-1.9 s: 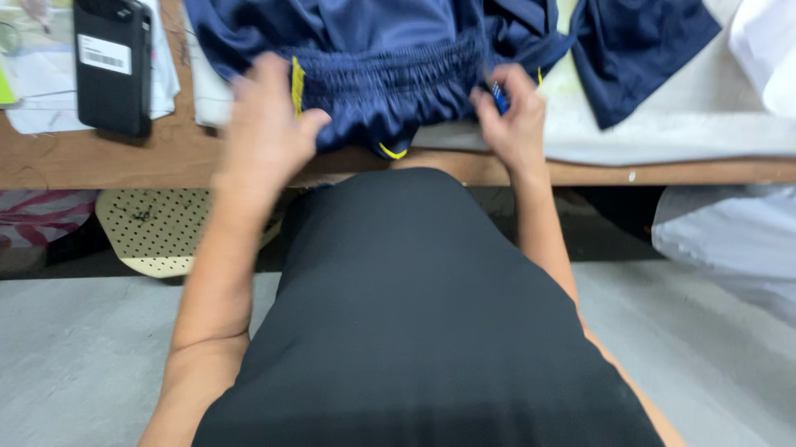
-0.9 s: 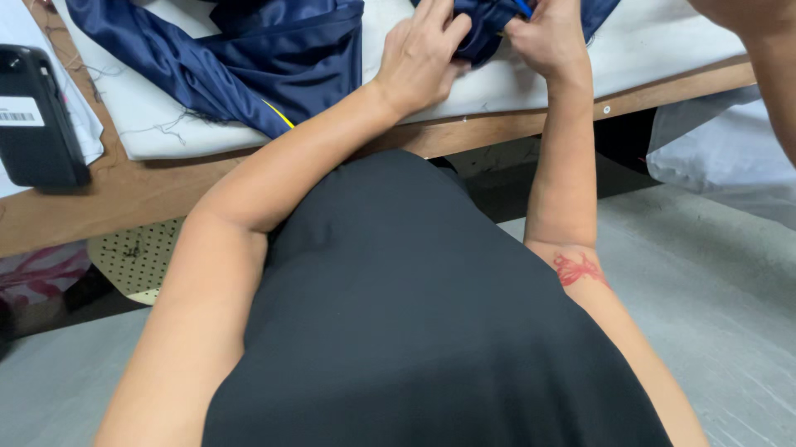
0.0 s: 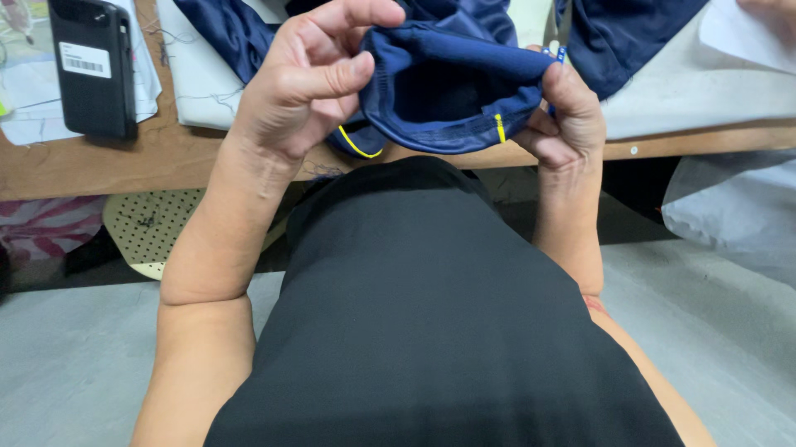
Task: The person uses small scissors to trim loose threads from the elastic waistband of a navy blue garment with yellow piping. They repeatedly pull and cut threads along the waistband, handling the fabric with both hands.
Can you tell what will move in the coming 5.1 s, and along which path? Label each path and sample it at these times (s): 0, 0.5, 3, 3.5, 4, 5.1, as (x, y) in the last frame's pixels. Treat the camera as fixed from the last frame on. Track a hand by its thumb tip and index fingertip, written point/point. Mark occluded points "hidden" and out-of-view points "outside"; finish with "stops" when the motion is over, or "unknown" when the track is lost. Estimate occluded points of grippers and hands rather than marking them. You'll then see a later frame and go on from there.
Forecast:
navy blue pants with yellow piping: (448, 81) (437, 48) (373, 71) (360, 57) (368, 54) (424, 26)
blue-handled thread snips: (560, 52) (551, 28) hidden hidden (449, 10) (434, 60)
left hand: (365, 68)/(383, 22) (380, 74)/(405, 41) (287, 49)/(352, 30) (308, 92)/(282, 1) (319, 84)/(313, 20) (331, 27)/(324, 8)
right hand: (559, 71)/(536, 60) (539, 41)/outside unknown

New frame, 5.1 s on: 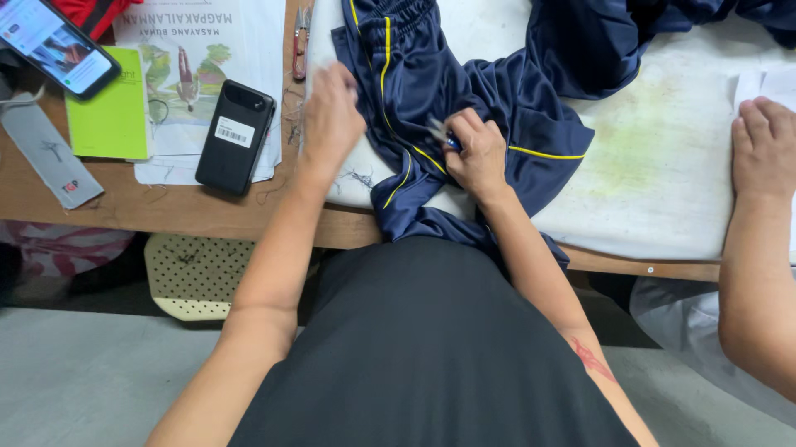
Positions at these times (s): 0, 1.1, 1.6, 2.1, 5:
navy blue pants with yellow piping: (442, 112) (444, 101) (434, 122) (425, 140) (394, 148)
blue-handled thread snips: (446, 138) (610, 96) (597, 95) (586, 93) (413, 124)
left hand: (365, 101)/(361, 86) (347, 51)/(345, 45) unknown
right hand: (435, 130)/(442, 113) (574, 89)/(576, 87) unknown

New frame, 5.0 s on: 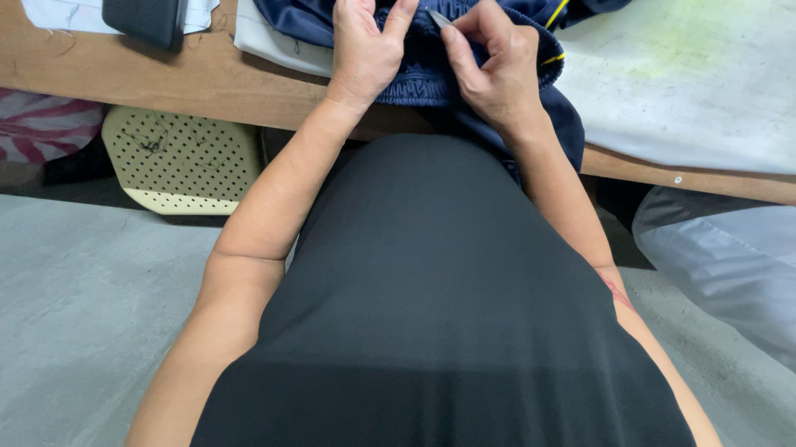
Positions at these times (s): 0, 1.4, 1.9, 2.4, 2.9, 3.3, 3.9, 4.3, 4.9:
navy blue pants with yellow piping: (420, 62) hidden (427, 56) (399, 68) (415, 58) (414, 80) (433, 74) (438, 69) (430, 73)
blue-handled thread snips: (450, 27) (449, 30) (485, 7) (415, 30) (493, 25) (431, 37) (453, 56) (456, 62) (490, 33)
right hand: (443, 20)/(457, 29) (444, 34)/(460, 28) (467, 4)/(478, 1) (415, 38)/(434, 37) (466, 28)/(494, 8) (394, 37)/(415, 17) (457, 44)/(473, 77) (457, 52)/(471, 91) (463, 35)/(467, 35)

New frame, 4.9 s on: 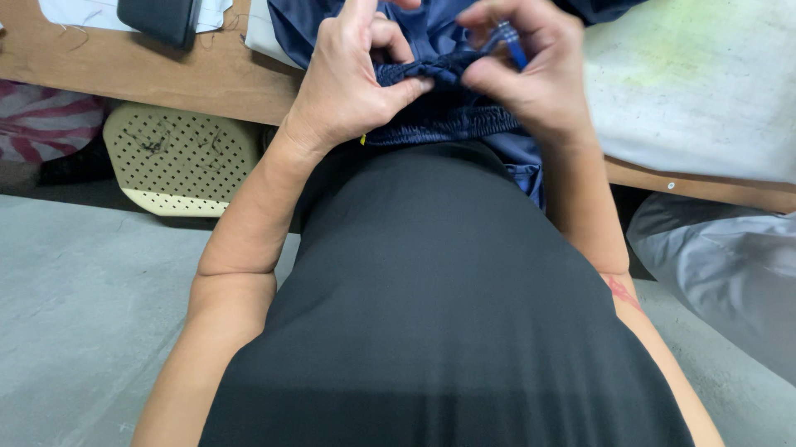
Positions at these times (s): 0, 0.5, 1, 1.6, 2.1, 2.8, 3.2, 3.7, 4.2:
navy blue pants with yellow piping: (445, 77) (450, 67) (453, 64) (453, 60) (447, 48) (434, 67) (430, 68) (435, 52) (450, 52)
blue-handled thread snips: (509, 41) (516, 2) (506, 13) (505, 41) (454, 77) (497, 23) (547, 25) (471, 96) (512, 66)
left hand: (430, 77)/outside (426, 65)/(416, 53) (428, 74)/(399, 62) (417, 74)/(410, 72) (412, 76)/(410, 72) (404, 100)/(413, 93) (397, 138)/(389, 54) (420, 113)/(402, 4) (427, 90)/(413, 30)
right hand: (481, 41)/(484, 42) outside/(472, 8) (477, 7)/(484, 26) (476, 56)/(490, 59) (458, 82)/(482, 90) (451, 30)/(459, 34) (497, 27)/(503, 42) (431, 99)/(447, 67) (491, 61)/(510, 53)

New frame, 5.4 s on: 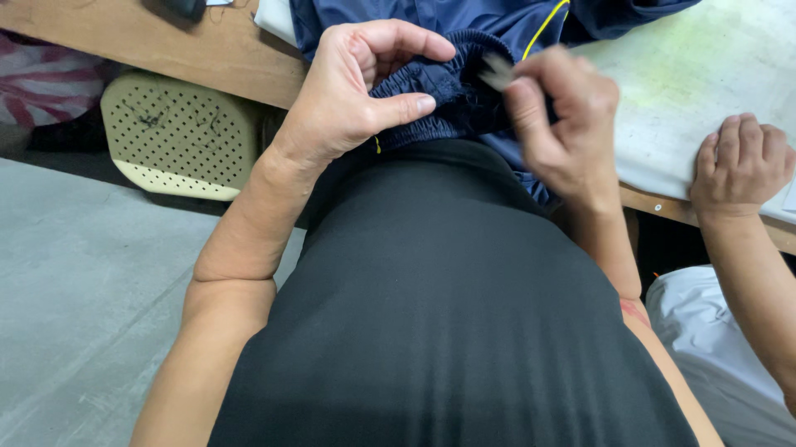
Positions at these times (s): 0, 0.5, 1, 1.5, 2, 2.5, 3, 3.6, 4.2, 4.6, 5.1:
blue-handled thread snips: (504, 77) (478, 92) (484, 92) (500, 91) (496, 78) (500, 79) (478, 96) (481, 98) (506, 96) (495, 97) (504, 94)
left hand: (431, 104)/(445, 49) (435, 106)/(449, 50) (433, 107)/(451, 51) (442, 109)/(458, 44) (437, 109)/(449, 39) (437, 111)/(452, 46) (431, 109)/(454, 48) (436, 115)/(462, 57) stops
right hand: (521, 75)/(522, 83) (467, 101)/(492, 103) (478, 101)/(497, 105) (462, 96)/(489, 77) (494, 83)/(508, 88) (480, 87)/(501, 88) (468, 105)/(500, 102) (469, 106)/(502, 102) (477, 92)/(491, 93) (480, 106)/(513, 100) (496, 102)/(512, 107)

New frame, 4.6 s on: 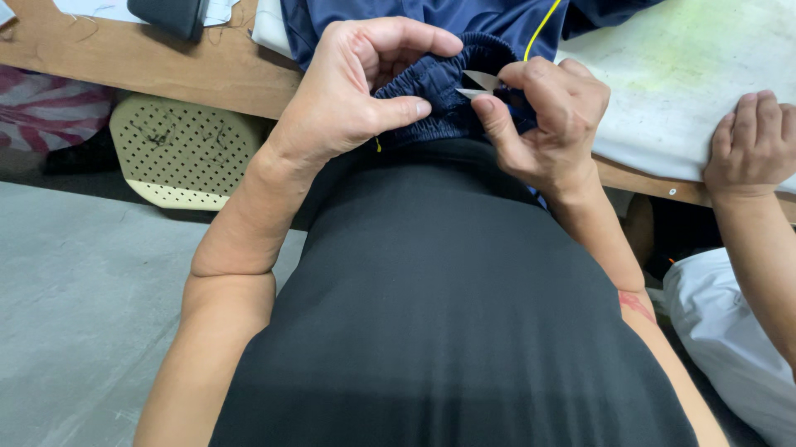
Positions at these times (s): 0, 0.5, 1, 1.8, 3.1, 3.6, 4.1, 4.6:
navy blue pants with yellow piping: (445, 72) (448, 76) (441, 75) (439, 74) (441, 71) (444, 69) (471, 83) (457, 89)
blue-handled thread snips: (488, 86) (496, 82) (471, 95) (474, 95) (468, 92) (479, 100) (547, 47) (466, 76)
left hand: (429, 108)/(455, 46) (430, 107)/(455, 46) (433, 106)/(453, 46) (433, 100)/(453, 42) (438, 94)/(452, 36) (444, 108)/(463, 34) (446, 92)/(447, 71) (452, 89)/(451, 67)
right hand: (473, 96)/(506, 88) (489, 91)/(506, 94) (463, 106)/(499, 103) (466, 104)/(501, 102) (458, 96)/(496, 98) (463, 76)/(480, 71) (514, 38)/(500, 49) (472, 82)/(475, 101)

